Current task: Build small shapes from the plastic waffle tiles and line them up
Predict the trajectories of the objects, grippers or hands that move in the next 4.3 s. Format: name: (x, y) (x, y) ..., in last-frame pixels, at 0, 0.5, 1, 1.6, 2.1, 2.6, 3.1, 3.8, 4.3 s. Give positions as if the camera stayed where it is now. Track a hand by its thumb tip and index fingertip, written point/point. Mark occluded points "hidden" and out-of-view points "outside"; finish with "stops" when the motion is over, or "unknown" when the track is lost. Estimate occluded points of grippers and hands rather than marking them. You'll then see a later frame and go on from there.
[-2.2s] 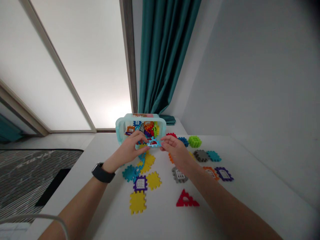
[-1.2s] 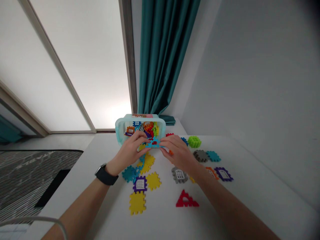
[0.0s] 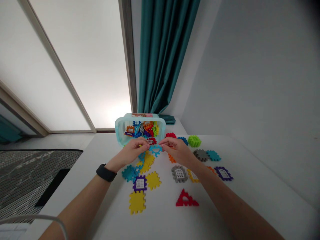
light blue triangular waffle tile: (155, 149) (157, 149) (157, 149) (155, 148) (157, 145) (158, 149) (177, 164) (212, 204) (212, 205)
left hand: (150, 145)/(147, 153) (153, 147)/(151, 152) (153, 148)/(150, 152) (153, 152)/(148, 152) (151, 150)/(148, 151) (154, 154)/(151, 153) (169, 170)/(165, 169) (186, 205)/(183, 201) (186, 208)/(185, 202)
right hand: (161, 145)/(159, 147) (162, 149)/(163, 149) (162, 149)/(163, 150) (162, 149)/(162, 150) (160, 150)/(158, 144) (161, 152)/(159, 146) (178, 168)/(175, 161) (215, 208)/(207, 198) (212, 206)/(205, 199)

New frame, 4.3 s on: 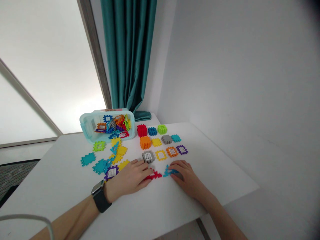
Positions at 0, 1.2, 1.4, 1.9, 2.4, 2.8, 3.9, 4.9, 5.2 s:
teal square waffle tile: (100, 167) (100, 167) (100, 167) (100, 167) (100, 167) (100, 167) (90, 167) (102, 168) (103, 169)
left hand: (152, 181)/(151, 176) (151, 180)/(151, 176) (151, 180)/(152, 175) (150, 180)/(150, 177) (120, 173)/(123, 170) (90, 177)/(102, 170) (87, 175)/(85, 172) (95, 177)/(96, 172) (94, 174)/(95, 174)
right hand: (172, 174)/(168, 171) (174, 173)/(170, 173) (173, 173)/(170, 173) (177, 171)/(172, 170) (150, 171)/(145, 172) (117, 182)/(112, 183) (109, 183)/(100, 176) (106, 174)/(102, 173) (107, 170)/(105, 172)

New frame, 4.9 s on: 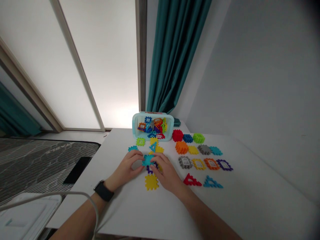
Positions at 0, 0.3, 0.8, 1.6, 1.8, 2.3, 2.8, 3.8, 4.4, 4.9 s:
left hand: (144, 166)/(145, 162) (144, 163)/(144, 163) (147, 174)/(147, 160) (147, 172)/(146, 158) (148, 173)/(147, 159) (148, 172)/(148, 157) (143, 162)/(146, 159) (148, 172)/(147, 158) (145, 169)/(146, 158) (146, 168)/(146, 157)
right hand: (152, 166)/(149, 164) (153, 162)/(150, 163) (153, 162)/(149, 160) (155, 166)/(149, 157) (155, 164)/(149, 157) (155, 162)/(151, 159) (152, 165)/(149, 156) (152, 162)/(150, 155) (153, 170)/(148, 161) (155, 168)/(149, 161)

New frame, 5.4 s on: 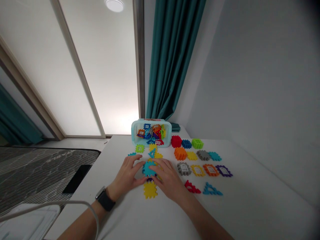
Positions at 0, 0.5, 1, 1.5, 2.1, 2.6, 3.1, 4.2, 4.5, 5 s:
teal square waffle tile: (149, 169) (165, 164) (198, 162) (217, 156) (217, 154) (216, 154) stops
left hand: (147, 175)/(146, 164) (164, 173)/(161, 159) (182, 166)/(186, 159) (176, 159)/(176, 159) (175, 160)/(176, 161) (207, 173)/(210, 174) (216, 179)/(221, 177) (215, 180)/(217, 179) stops
right hand: (154, 175)/(148, 170) (171, 170)/(166, 166) (204, 169)/(199, 165) (221, 162)/(218, 157) (222, 159)/(219, 154) (222, 159)/(218, 153) (221, 160)/(216, 154) stops

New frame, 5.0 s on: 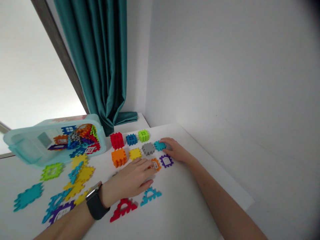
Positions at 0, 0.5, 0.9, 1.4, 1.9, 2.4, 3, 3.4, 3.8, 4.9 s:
lime green window tile: (53, 171) (53, 171) (53, 171) (53, 171) (53, 171) (53, 171) (54, 174) (52, 187) (51, 189) (48, 204)
left hand: (152, 182)/(155, 179) (147, 175)/(151, 172) (131, 177)/(136, 172) (68, 198)/(77, 188) (33, 213)/(43, 202) (19, 204)/(27, 188) (42, 204)/(51, 185) (33, 205)/(44, 186) (37, 205)/(41, 189) (21, 235)/(12, 228)
right hand: (164, 150)/(159, 143) (161, 152)/(155, 147) (144, 160)/(138, 157) (99, 179)/(91, 177) (64, 217)/(52, 212) (54, 227)/(48, 208) (54, 229)/(47, 213) (56, 230)/(46, 215) (55, 229)/(44, 214) (52, 220)/(35, 221)

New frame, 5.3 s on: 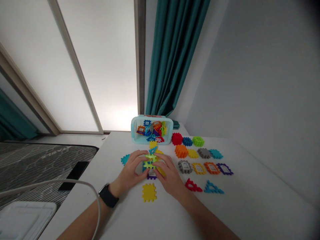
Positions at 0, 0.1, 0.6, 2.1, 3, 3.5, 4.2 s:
left hand: (147, 168)/(149, 161) (147, 169)/(147, 155) (146, 167)/(145, 154) (147, 170)/(147, 160) (147, 168)/(146, 163) (143, 164)/(146, 159) (146, 172)/(148, 160)
right hand: (156, 169)/(151, 166) (157, 168)/(153, 166) (158, 168)/(153, 161) (157, 169)/(155, 159) (156, 170)/(154, 163) (158, 169)/(152, 164) (156, 172)/(151, 163)

